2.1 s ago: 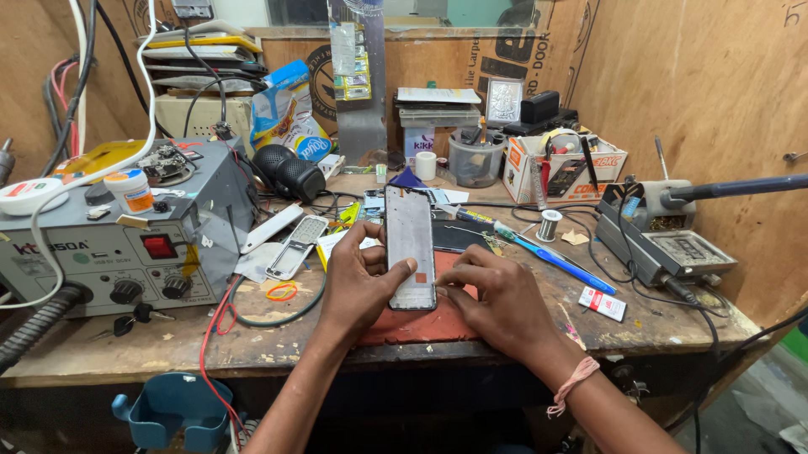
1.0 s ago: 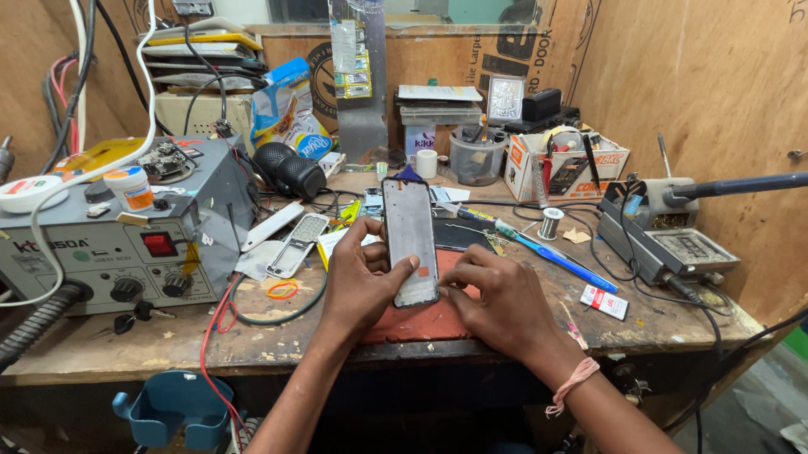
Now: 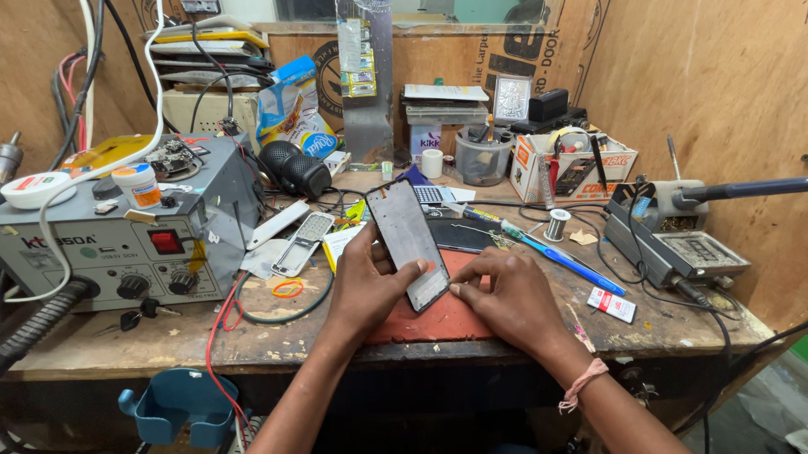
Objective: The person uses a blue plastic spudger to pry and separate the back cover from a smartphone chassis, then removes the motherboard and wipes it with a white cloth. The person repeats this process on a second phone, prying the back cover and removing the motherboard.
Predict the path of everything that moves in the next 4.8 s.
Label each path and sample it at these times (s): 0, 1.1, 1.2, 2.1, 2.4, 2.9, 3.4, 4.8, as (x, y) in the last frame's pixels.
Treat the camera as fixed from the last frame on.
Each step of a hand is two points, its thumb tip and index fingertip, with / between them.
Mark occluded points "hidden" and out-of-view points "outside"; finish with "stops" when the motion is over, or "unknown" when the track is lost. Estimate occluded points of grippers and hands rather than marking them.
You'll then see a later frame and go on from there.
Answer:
gray smartphone chassis: (408, 245) (397, 241) (396, 241) (401, 241) (396, 243) (375, 236) (375, 236) (380, 242)
blue toothbrush: (573, 266) (573, 266) (573, 266) (573, 266) (573, 266) (573, 266) (573, 266) (542, 249)
small thin metal blade: (451, 285) (455, 268) (454, 270) (445, 287) (461, 256) (463, 259) (466, 252) (453, 267)
left hand: (424, 265)/(405, 227) (425, 280)/(418, 253) (424, 280)/(416, 251) (427, 279)/(421, 259) (427, 276)/(415, 253) (416, 263)/(408, 256) (415, 261)/(406, 254) (402, 260)/(406, 254)
right hand: (456, 289)/(457, 284) (460, 275)/(461, 267) (458, 276)/(459, 269) (454, 291)/(449, 284) (468, 263)/(470, 258) (471, 258)/(473, 258) (479, 260)/(478, 256) (521, 262)/(518, 243)

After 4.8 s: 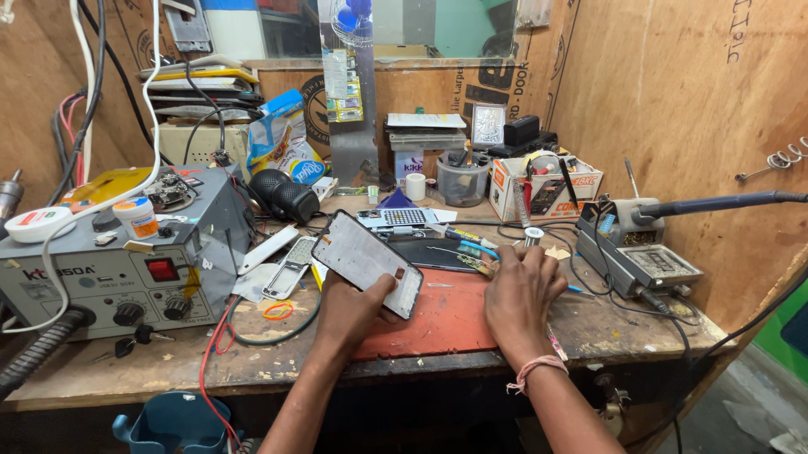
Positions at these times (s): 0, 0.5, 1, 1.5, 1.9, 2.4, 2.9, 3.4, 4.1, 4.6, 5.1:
blue toothbrush: (520, 265) (479, 263) (439, 266) (420, 278) (420, 279) (423, 278) (424, 281) (425, 270) (462, 268) stops
left hand: (389, 280)/(393, 274) (394, 283)/(396, 275) (412, 272)/(398, 270) (392, 259)/(391, 268) (394, 259)/(391, 268) (397, 260)/(393, 269) (395, 256)/(393, 265) (398, 258)/(397, 266) (395, 261)/(393, 264) (386, 255)/(383, 254) (390, 262)/(389, 260)
right hand: (503, 278)/(500, 260) (467, 270)/(463, 254) (441, 284)/(428, 244) (453, 404)/(438, 385) (482, 453)/(468, 439) (524, 384)/(512, 369) (531, 282)/(520, 261) (447, 296)/(436, 269) (468, 264)/(485, 284) (456, 278)/(478, 289) (455, 278)/(475, 284)

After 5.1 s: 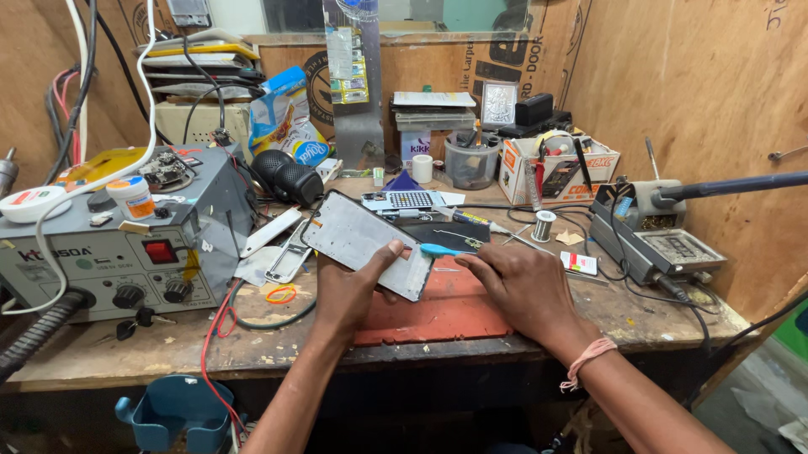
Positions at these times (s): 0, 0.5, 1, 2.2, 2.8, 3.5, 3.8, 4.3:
gray smartphone chassis: (367, 245) (362, 241) (369, 239) (374, 232) (411, 235) stops
blue toothbrush: (465, 255) (462, 260) (485, 255) (480, 260) (494, 230) (493, 238) (462, 289) (494, 232)
left hand: (396, 245)/(395, 244) (391, 238)/(390, 240) (368, 239)/(366, 233) (351, 236)/(357, 236) (403, 260)/(397, 240) (407, 257)/(400, 237) stops
right hand: (463, 262)/(483, 269) (460, 267)/(482, 276) (474, 253)/(490, 260) (458, 256)/(491, 268) (491, 233)/(503, 255) (481, 239)/(505, 262) (449, 289)/(474, 296) (486, 236)/(503, 255)

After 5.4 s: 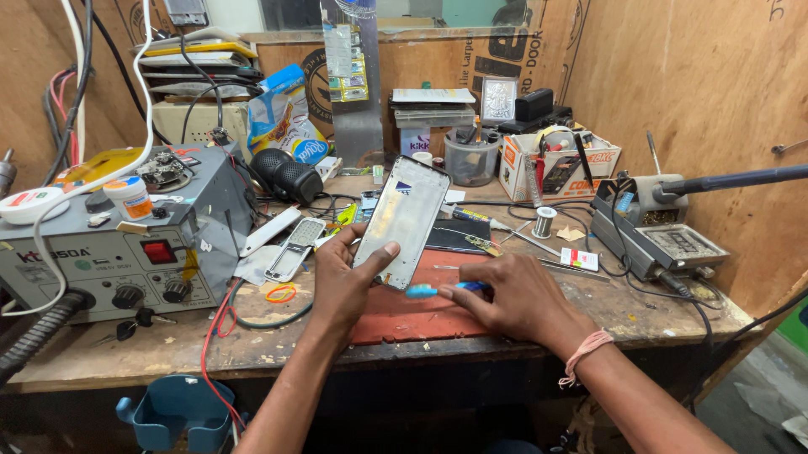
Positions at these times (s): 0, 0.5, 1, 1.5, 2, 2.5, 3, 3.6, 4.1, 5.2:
gray smartphone chassis: (401, 223) (390, 218) (388, 216) (383, 215) (382, 214) (380, 226) (382, 233) (381, 234) (387, 233) (389, 240)
blue toothbrush: (460, 289) (465, 263) (463, 275) (477, 252) (466, 268) (463, 274) (470, 260) (483, 255) (462, 276) (464, 265)
left hand: (394, 247)/(390, 231) (383, 240)/(384, 226) (391, 244)/(387, 228) (389, 244)/(383, 226) (389, 242)/(383, 228) (366, 227)/(378, 244) (388, 246)/(377, 234) (365, 243)/(364, 231) (369, 243)/(366, 233) (370, 249)/(371, 234)
right hand: (445, 294)/(462, 292) (465, 268)/(482, 270) (458, 278)/(471, 281) (470, 253)/(487, 264) (460, 270)/(474, 270) (458, 278)/(474, 282) (462, 263)/(478, 265) (475, 256)/(490, 268) (457, 281)/(467, 278) (459, 269)/(474, 268)

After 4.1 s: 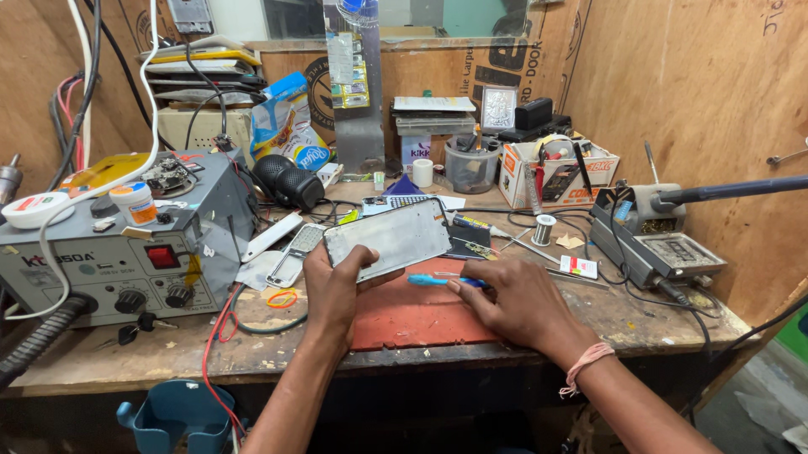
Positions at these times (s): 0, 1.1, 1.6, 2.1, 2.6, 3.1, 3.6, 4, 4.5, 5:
gray smartphone chassis: (388, 240) (389, 247) (396, 239) (414, 235) (418, 236) (415, 238) (416, 239) (397, 239) (376, 229) (374, 231)
blue toothbrush: (462, 282) (464, 272) (484, 252) (455, 267) (453, 280) (483, 240) (452, 280) (456, 271) (460, 274) (463, 269)
left hand: (370, 250)/(367, 239) (371, 255)/(371, 241) (374, 253)/(371, 235) (396, 259)/(387, 241) (400, 261)/(391, 242) (398, 259)/(391, 243) (397, 266)/(390, 248) (382, 255)/(390, 243) (384, 250)/(373, 227) (379, 246)/(371, 234)
right hand: (456, 288)/(467, 284) (459, 276)/(474, 274) (480, 255)/(490, 258) (464, 270)/(473, 274) (453, 284)/(456, 278) (484, 245)/(494, 245) (453, 287)/(459, 277) (456, 280)/(468, 274) (459, 282)/(472, 278) (461, 274)/(472, 271)

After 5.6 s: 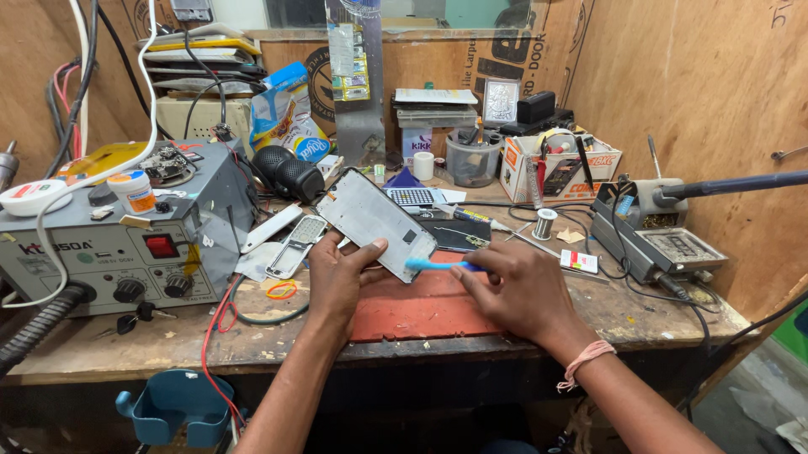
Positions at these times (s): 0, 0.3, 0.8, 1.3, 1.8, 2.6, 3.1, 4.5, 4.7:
gray smartphone chassis: (376, 224) (377, 224) (377, 224) (376, 225) (376, 227) (356, 226) (401, 213) (409, 239) (408, 238)
blue toothbrush: (460, 266) (459, 268) (455, 274) (462, 261) (458, 268) (464, 262) (495, 230) (468, 256) (481, 243)
left hand: (381, 241)/(374, 232) (382, 242)/(374, 231) (382, 242)/(374, 229) (381, 242)/(374, 229) (380, 243)/(373, 229) (354, 250)/(347, 223) (385, 242)/(389, 221) (389, 264)/(390, 221) (388, 265)/(382, 220)
right hand: (457, 274)/(471, 272) (458, 275)/(470, 271) (455, 280)/(466, 275) (460, 267)/(474, 269) (460, 275)/(468, 274) (462, 269)/(480, 271) (491, 237)/(507, 240) (470, 264)/(479, 263) (479, 252)/(492, 252)

